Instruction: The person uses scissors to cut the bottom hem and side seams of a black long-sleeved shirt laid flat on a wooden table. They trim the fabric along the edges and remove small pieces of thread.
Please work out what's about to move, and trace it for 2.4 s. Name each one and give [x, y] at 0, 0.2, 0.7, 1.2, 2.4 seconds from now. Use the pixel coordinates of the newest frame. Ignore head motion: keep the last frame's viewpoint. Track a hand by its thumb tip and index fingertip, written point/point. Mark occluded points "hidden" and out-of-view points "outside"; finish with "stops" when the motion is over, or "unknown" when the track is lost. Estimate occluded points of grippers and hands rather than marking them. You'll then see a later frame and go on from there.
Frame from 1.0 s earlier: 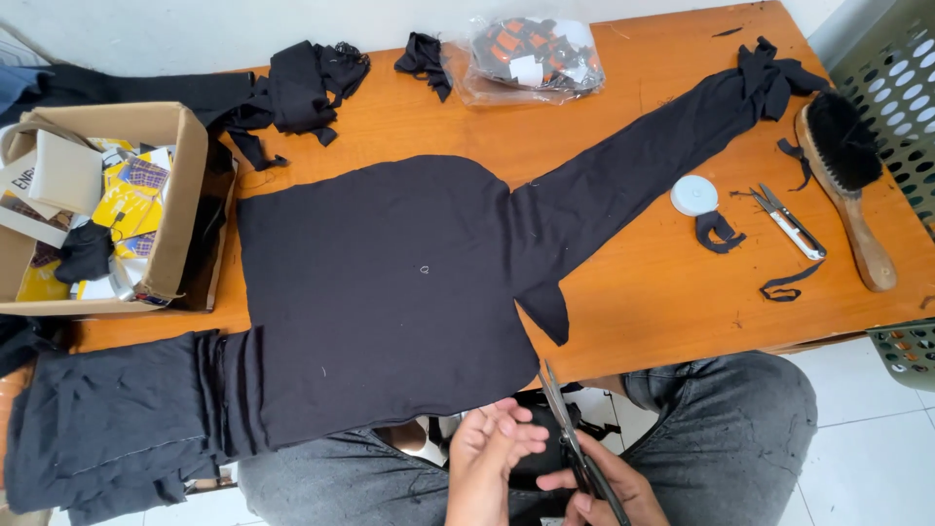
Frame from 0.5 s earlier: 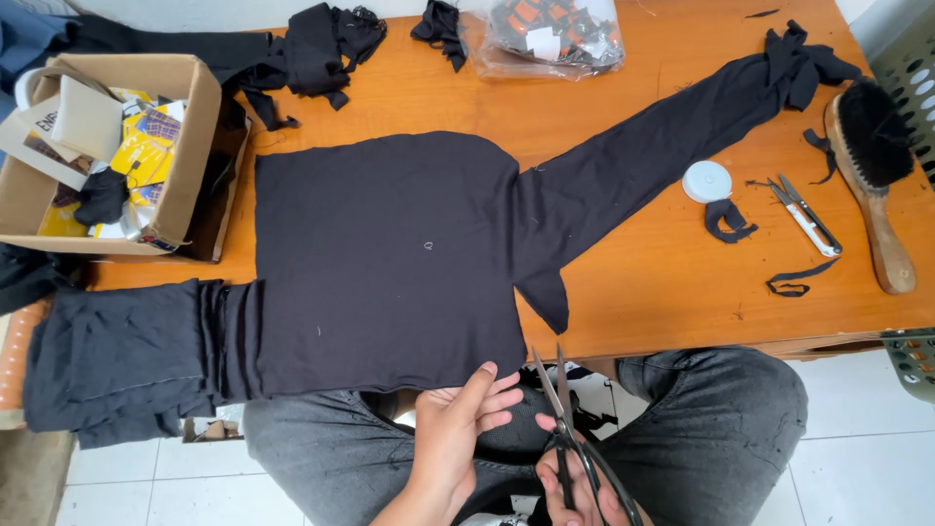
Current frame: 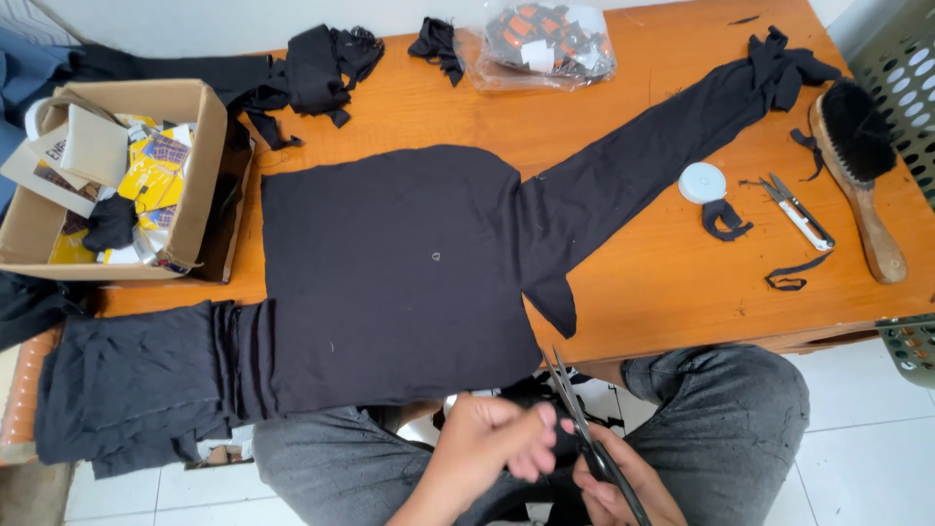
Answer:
large black-handled scissors: [584, 435] [684, 339] [701, 102] [706, 154] [571, 408]
black long-sleeved shirt: [450, 260] [450, 260] [435, 244] [420, 231] [438, 241]
left hand: [546, 409]/[546, 435] [455, 320]/[442, 306] [380, 223]/[342, 187] [468, 308]/[459, 247] [510, 328]/[514, 329]
right hand: [596, 463]/[570, 421] [667, 368]/[645, 305] [684, 91]/[685, 90] [696, 189]/[679, 140] [562, 464]/[571, 386]

